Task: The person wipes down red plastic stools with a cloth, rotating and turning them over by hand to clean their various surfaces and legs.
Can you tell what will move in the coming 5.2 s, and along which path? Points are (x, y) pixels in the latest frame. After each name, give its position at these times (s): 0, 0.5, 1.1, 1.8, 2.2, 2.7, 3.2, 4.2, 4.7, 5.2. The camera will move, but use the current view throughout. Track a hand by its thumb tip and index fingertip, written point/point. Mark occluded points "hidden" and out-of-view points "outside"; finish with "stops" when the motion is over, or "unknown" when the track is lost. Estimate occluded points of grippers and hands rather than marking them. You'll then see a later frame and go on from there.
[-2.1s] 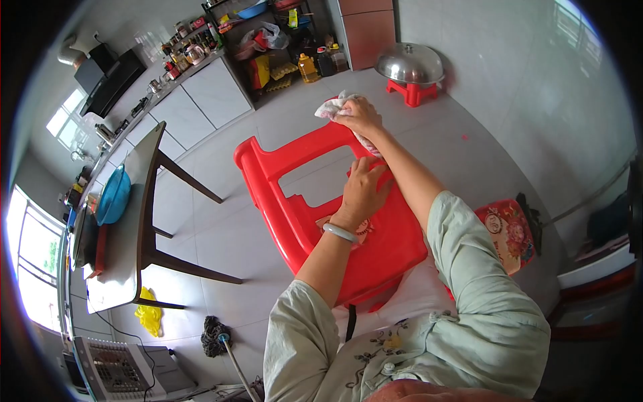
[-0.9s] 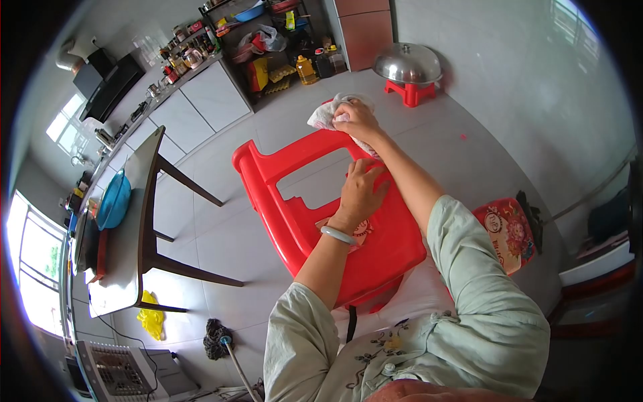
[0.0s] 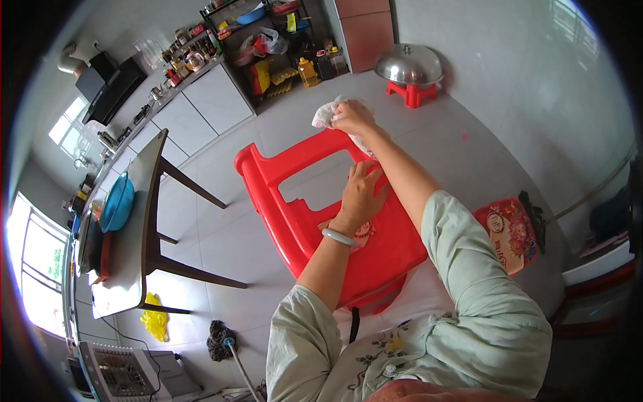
white cloth with pink print: (337, 115) (337, 115) (344, 113) (337, 114) (339, 114) (339, 114) (351, 96) (355, 106) (369, 102) (352, 105)
left hand: (386, 187)/(385, 170) (385, 187)/(384, 171) (385, 189)/(385, 172) (385, 189)/(385, 169) (385, 187)/(385, 172) (384, 188)/(385, 170) (395, 197)/(390, 169) stops
right hand: (331, 125)/(337, 114) (332, 125)/(338, 111) (344, 105)/(349, 106) (336, 125)/(341, 115) (335, 123)/(343, 110) (345, 120)/(346, 111) (339, 107)/(341, 98) (349, 107)/(352, 90) (367, 102)/(372, 87) (345, 104)/(347, 88)

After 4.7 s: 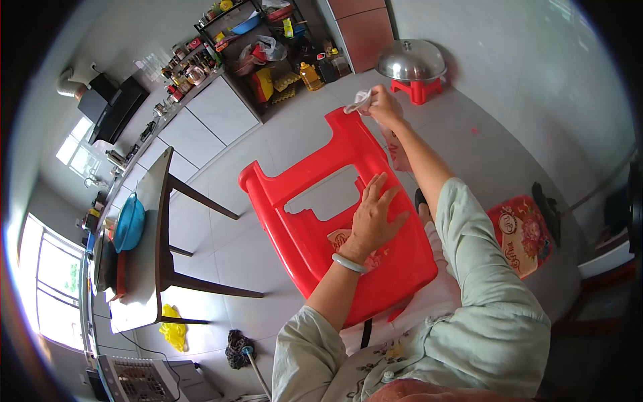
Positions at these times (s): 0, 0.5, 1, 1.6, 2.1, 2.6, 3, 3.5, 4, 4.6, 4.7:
white cloth with pink print: (369, 109) (351, 114) (361, 105) (326, 135) stops
left hand: (404, 215)/(398, 186) (404, 213)/(397, 186) (405, 213)/(398, 186) (388, 204)/(389, 188) (357, 186)/(359, 187) (331, 176)/(340, 167) (329, 183)/(328, 158) (326, 184)/(326, 190) (324, 181)/(325, 188) (362, 192)/(365, 197) (371, 201)/(370, 202)
right hand: (367, 109)/(370, 93) (343, 114)/(344, 96) (363, 106)/(363, 91) (310, 145)/(315, 138) (312, 138)/(319, 133) (317, 138)/(322, 133) stops

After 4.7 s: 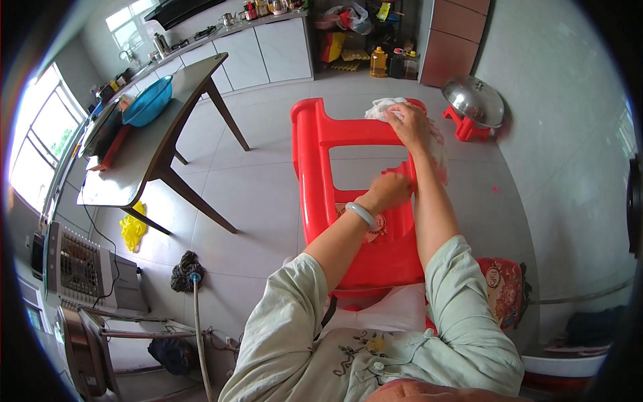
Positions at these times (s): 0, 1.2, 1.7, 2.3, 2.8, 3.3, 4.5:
white cloth with pink print: (394, 112) (364, 118) (367, 125) (367, 120) (390, 121) (384, 132) (427, 126)
left hand: (406, 189)/(402, 190) (416, 219)/(419, 203) (414, 216)/(412, 208) (418, 214)/(420, 200) (414, 215)/(407, 209) (411, 219)/(405, 211) (407, 217)/(405, 213)
right hand: (387, 114)/(393, 110) (327, 116)/(319, 114) (349, 127)/(343, 125) (330, 117)/(323, 116) (401, 125)/(395, 120) (369, 143)/(360, 132) (426, 110)/(424, 109)

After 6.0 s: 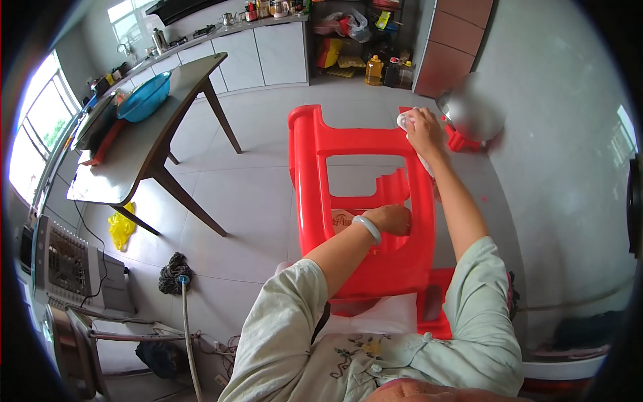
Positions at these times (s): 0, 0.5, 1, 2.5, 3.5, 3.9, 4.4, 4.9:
white cloth with pink print: (409, 127) (406, 135) (403, 129) (415, 143) (413, 143) (412, 143) (420, 146) (414, 146)
right hand: (409, 120)/(410, 116) (406, 134)/(408, 130) (406, 126)/(406, 124) (402, 129)/(406, 126) stops

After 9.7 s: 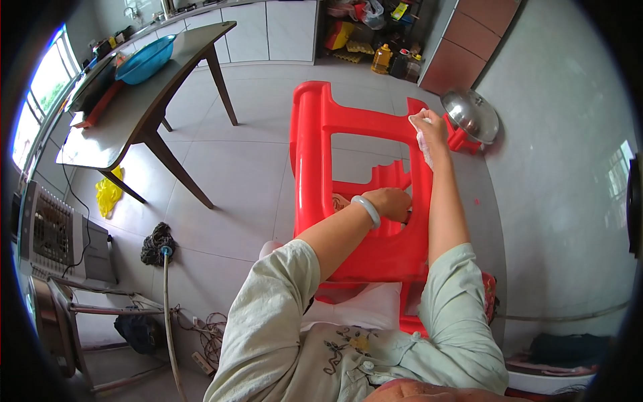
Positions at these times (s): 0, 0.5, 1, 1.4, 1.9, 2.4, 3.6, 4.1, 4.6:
white cloth with pink print: (422, 138) (422, 138) (420, 139) (423, 139) (420, 138) (422, 139) (428, 170) (418, 113) (429, 165)
right hand: (413, 119)/(417, 122) (411, 118)/(416, 122) (411, 118)/(417, 121) (414, 116)/(418, 119) (411, 119)/(416, 122) (417, 118)/(421, 119) (424, 176)/(430, 163) (417, 113)/(417, 106) (418, 182)/(418, 170)

